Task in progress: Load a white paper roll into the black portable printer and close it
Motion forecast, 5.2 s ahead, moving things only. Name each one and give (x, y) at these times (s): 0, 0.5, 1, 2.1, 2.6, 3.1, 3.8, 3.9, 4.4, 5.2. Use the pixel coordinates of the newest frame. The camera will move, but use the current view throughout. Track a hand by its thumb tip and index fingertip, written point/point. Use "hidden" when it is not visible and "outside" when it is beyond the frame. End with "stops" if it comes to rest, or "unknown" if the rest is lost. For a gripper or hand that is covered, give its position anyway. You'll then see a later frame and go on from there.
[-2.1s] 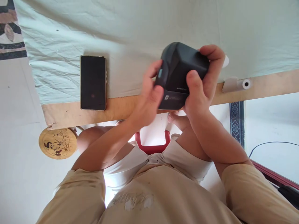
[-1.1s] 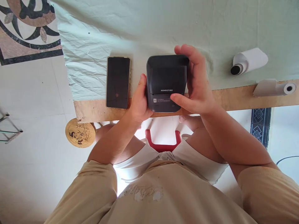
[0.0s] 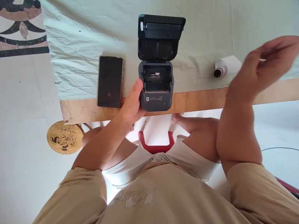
white paper roll with narrow core: (251, 88) (251, 89) (256, 84) hidden (165, 76) (160, 79) (155, 80) (154, 80) (163, 85) (159, 104)
left hand: (136, 77)/(157, 79) (135, 75)/(158, 77) (136, 76)/(158, 78) (134, 77)/(155, 78) (143, 80)/(154, 78) (146, 80)/(155, 80) (155, 92)/(148, 79) (152, 89)/(147, 78) (160, 96)/(154, 81) (150, 83)/(153, 76)
right hand: (250, 59)/(265, 52) (239, 98)/(254, 83) (245, 91)/(268, 72) unknown

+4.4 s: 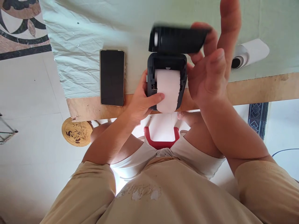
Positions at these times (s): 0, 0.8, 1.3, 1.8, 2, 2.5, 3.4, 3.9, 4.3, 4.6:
white paper roll with narrow core: (168, 81) (163, 103) (164, 102) (162, 101) (168, 91) (170, 83) (250, 41) (206, 60) (199, 59) (199, 59)
left hand: (165, 94)/(158, 75) (154, 79)/(158, 70) (140, 68)/(162, 72) (140, 67)/(160, 71) (148, 71)/(163, 72) (156, 79)/(163, 72) (150, 74)/(163, 75) (152, 75)/(164, 75) (153, 76)/(163, 75) (152, 77)/(160, 77)
right hand: (206, 59)/(217, 8) (171, 93)/(173, 48) (177, 83)/(177, 45) (174, 98)/(177, 43) (188, 85)/(196, 46) (178, 77)/(175, 74) (254, 39)/(227, 34) (190, 70)/(202, 52) (202, 68)/(213, 40) (273, 50)/(285, 32)

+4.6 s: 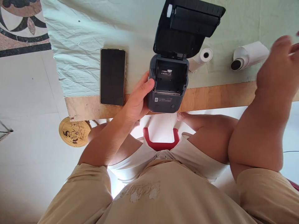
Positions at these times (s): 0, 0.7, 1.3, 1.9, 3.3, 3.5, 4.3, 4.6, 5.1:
black portable printer: (168, 83) (170, 81) (164, 84) (161, 78) (161, 78) (161, 78) (161, 78) (161, 78) (163, 83)
white paper roll with wide black core: (249, 57) (239, 59) (225, 61) (173, 106) (181, 106) (174, 111) (171, 105) (172, 109) (196, 80)
left hand: (153, 77)/(161, 77) (163, 78)/(166, 70) (157, 80)/(157, 77) (177, 123)/(188, 105) (175, 112)/(173, 107) (178, 114)/(176, 105) (177, 122)/(183, 91) (175, 134)/(180, 94) (161, 86)/(151, 68)

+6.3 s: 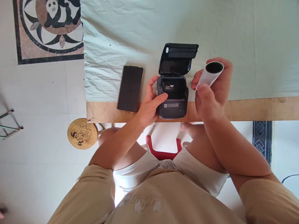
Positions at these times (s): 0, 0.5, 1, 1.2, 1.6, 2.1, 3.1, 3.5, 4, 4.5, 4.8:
white paper roll with wide black core: (209, 75) (197, 83) (180, 88) (177, 91) (176, 92) (175, 94) (178, 112) (176, 116) (176, 111) stops
left hand: (168, 93)/(160, 78) (170, 95)/(161, 78) (174, 98)/(164, 79) (173, 98)/(163, 79) (171, 96)/(162, 76) (176, 101)/(161, 75) (173, 101)/(165, 76) (174, 98)/(172, 90) (158, 85)/(171, 85) (153, 82)/(172, 84) (157, 81)/(171, 85)
right hand: (198, 87)/(204, 71) (189, 92)/(201, 78) (179, 92)/(182, 93) (181, 90)/(179, 91) (183, 95)/(180, 96) (181, 101)/(184, 91) (195, 96)/(189, 76) (182, 107)/(183, 78) (186, 99)/(188, 74) (188, 104)/(190, 66) (182, 109)/(189, 66)

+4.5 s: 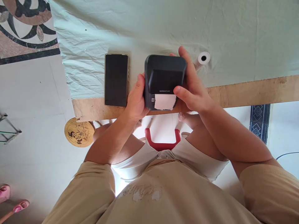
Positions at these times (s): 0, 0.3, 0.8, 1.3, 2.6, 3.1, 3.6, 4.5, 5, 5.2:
white paper roll with narrow core: (202, 59) (202, 59) (202, 59) (202, 59) (202, 59) (202, 59) (204, 56) (197, 65) (202, 57) (214, 46)
white paper roll with wide black core: (165, 101) (164, 101) (171, 92) (171, 84) (256, 45) (244, 50) stops
left hand: (137, 71)/(159, 72) (141, 70)/(158, 74) (152, 77)/(162, 69) (159, 82)/(165, 73) (149, 74)/(163, 72) (150, 75)/(164, 73) stops
right hand: (175, 94)/(176, 48) (170, 100)/(176, 48) (186, 84)/(200, 58) (176, 82)/(171, 77) (240, 58)/(261, 36) (248, 54)/(253, 45) (196, 58)/(197, 51) (194, 67)/(194, 56) (199, 68)/(203, 54) (206, 67)/(225, 51)

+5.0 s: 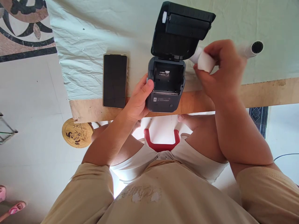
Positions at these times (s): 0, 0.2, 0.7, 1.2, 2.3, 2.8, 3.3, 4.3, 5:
white paper roll with narrow core: (203, 59) (220, 50) (174, 74) (165, 82) (169, 86) (164, 102) (161, 109) (164, 105) (169, 86)
left hand: (151, 77)/(163, 77) (151, 77)/(164, 77) (155, 80)/(164, 73) (153, 82)/(159, 75) (166, 101)/(156, 66) (164, 96)/(151, 65) (152, 84)/(159, 72) (137, 74)/(157, 75) (157, 85)/(160, 72)
right hand: (200, 70)/(203, 56) (207, 70)/(226, 54) (182, 78)/(177, 75) (169, 87)/(166, 91) unknown

